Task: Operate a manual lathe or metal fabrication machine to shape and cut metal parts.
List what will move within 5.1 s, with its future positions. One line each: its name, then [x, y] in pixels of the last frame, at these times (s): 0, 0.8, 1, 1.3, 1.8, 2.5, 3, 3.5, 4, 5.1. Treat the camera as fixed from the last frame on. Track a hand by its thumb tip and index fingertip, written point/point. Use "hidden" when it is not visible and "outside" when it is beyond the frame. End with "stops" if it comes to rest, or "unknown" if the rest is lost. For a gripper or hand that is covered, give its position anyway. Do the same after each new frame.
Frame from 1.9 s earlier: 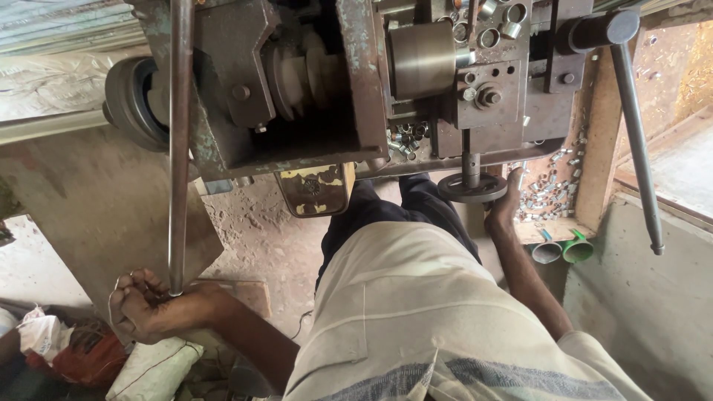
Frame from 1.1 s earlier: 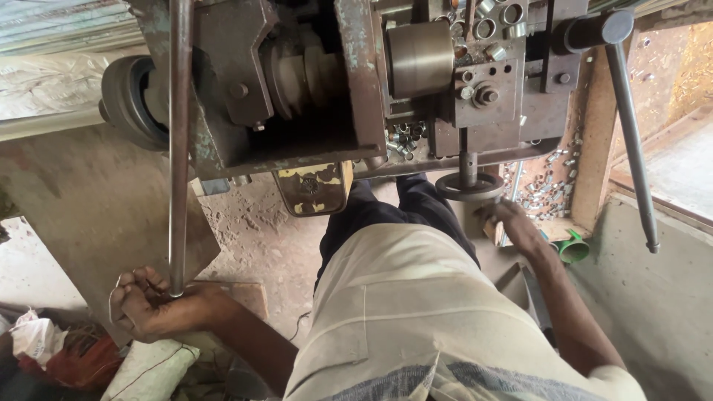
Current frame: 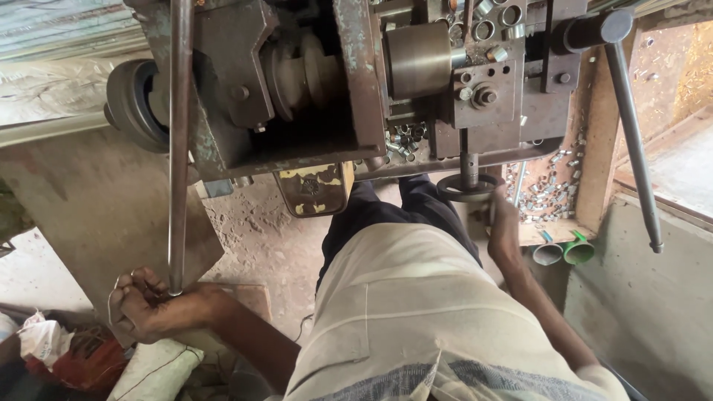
right hand: [488, 192]/[470, 208] [516, 181]/[483, 182] [467, 181]/[458, 184] [458, 208]/[453, 215] [465, 212]/[453, 209] [525, 176]/[491, 179] [522, 173]/[486, 178] [497, 194]/[486, 198] [450, 199]/[448, 189] [528, 173]/[491, 179]

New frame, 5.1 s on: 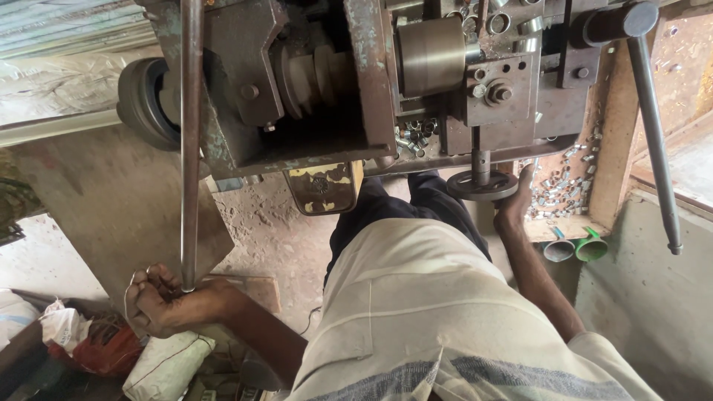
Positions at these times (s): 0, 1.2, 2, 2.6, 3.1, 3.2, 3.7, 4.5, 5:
long steel lever: [191, 143] [218, 162] [285, 210] [263, 241] [264, 245] [263, 246] [263, 247] [262, 245] [263, 239]
round metal handwheel: [481, 185] [484, 180] [549, 161] [564, 137] [566, 141] [566, 141] [566, 140] [564, 130] [570, 130]
left hand: [138, 291]/[136, 281] [173, 289]/[168, 287] [231, 293]/[239, 285] [236, 287]/[239, 292] [236, 291]/[234, 301] [236, 291]/[235, 301] [237, 291]/[234, 300] [241, 283]/[239, 294] [244, 285]/[245, 295]
right hand: [534, 169]/[496, 175] [494, 187]/[490, 176] [496, 168]/[497, 171] [511, 152]/[512, 158] [518, 150]/[514, 157] stops

